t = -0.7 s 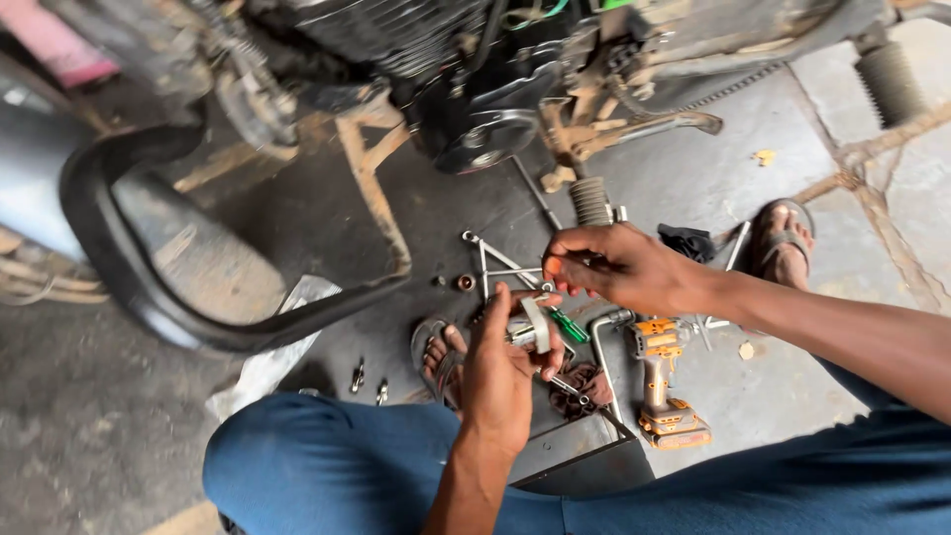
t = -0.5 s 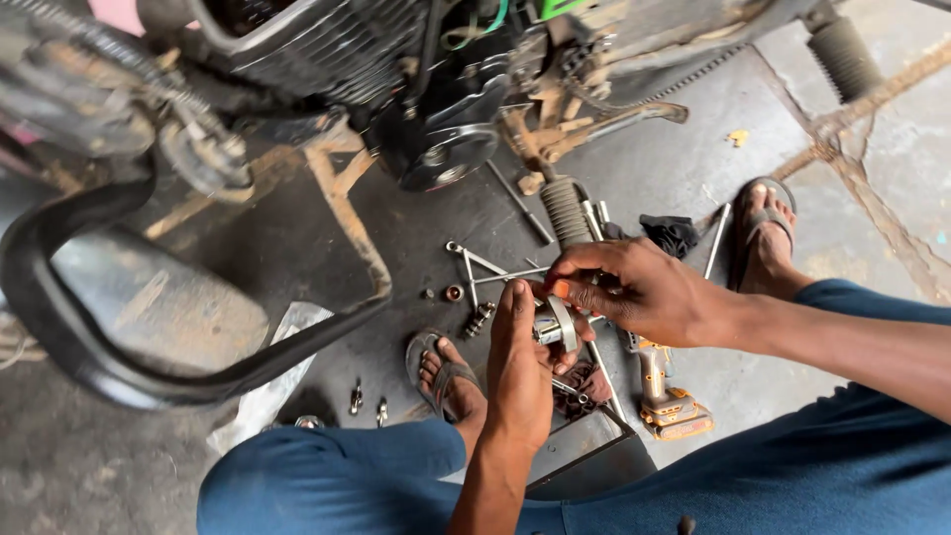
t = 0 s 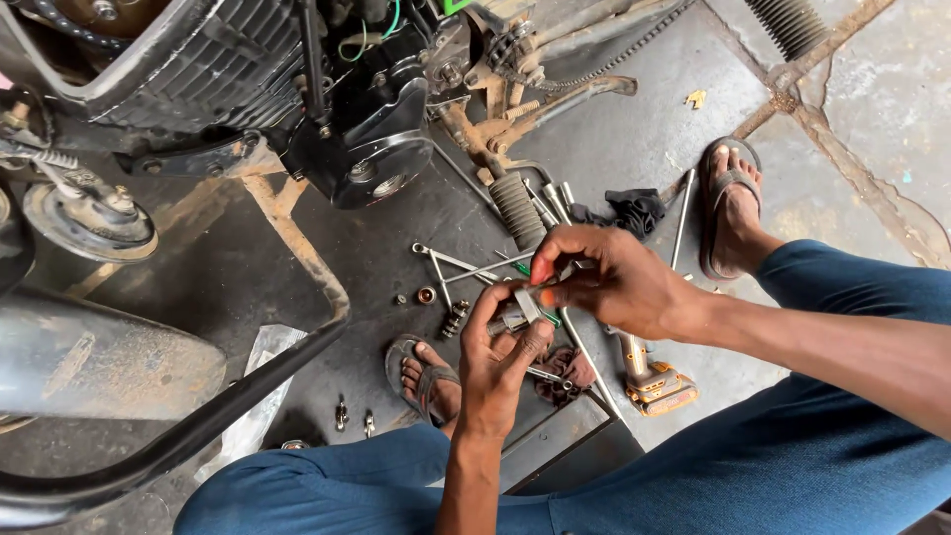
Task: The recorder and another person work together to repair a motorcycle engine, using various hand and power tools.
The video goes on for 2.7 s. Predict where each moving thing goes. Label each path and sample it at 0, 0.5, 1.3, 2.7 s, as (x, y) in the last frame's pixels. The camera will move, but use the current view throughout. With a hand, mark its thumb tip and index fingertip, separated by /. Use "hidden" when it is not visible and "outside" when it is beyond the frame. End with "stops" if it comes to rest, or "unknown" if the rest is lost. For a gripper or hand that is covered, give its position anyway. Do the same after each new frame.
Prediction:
round silver metal engine part: (520, 309) (507, 307) (498, 303) (483, 301)
small metal bolt: (550, 281) (541, 293) (527, 312) (513, 283)
left hand: (547, 326)/(533, 289) (528, 319)/(517, 279) (530, 313)/(507, 278) (509, 304)/(490, 280)
right hand: (543, 300)/(540, 287) (533, 290)/(524, 300) (528, 307)/(517, 298) (520, 301)/(514, 286)

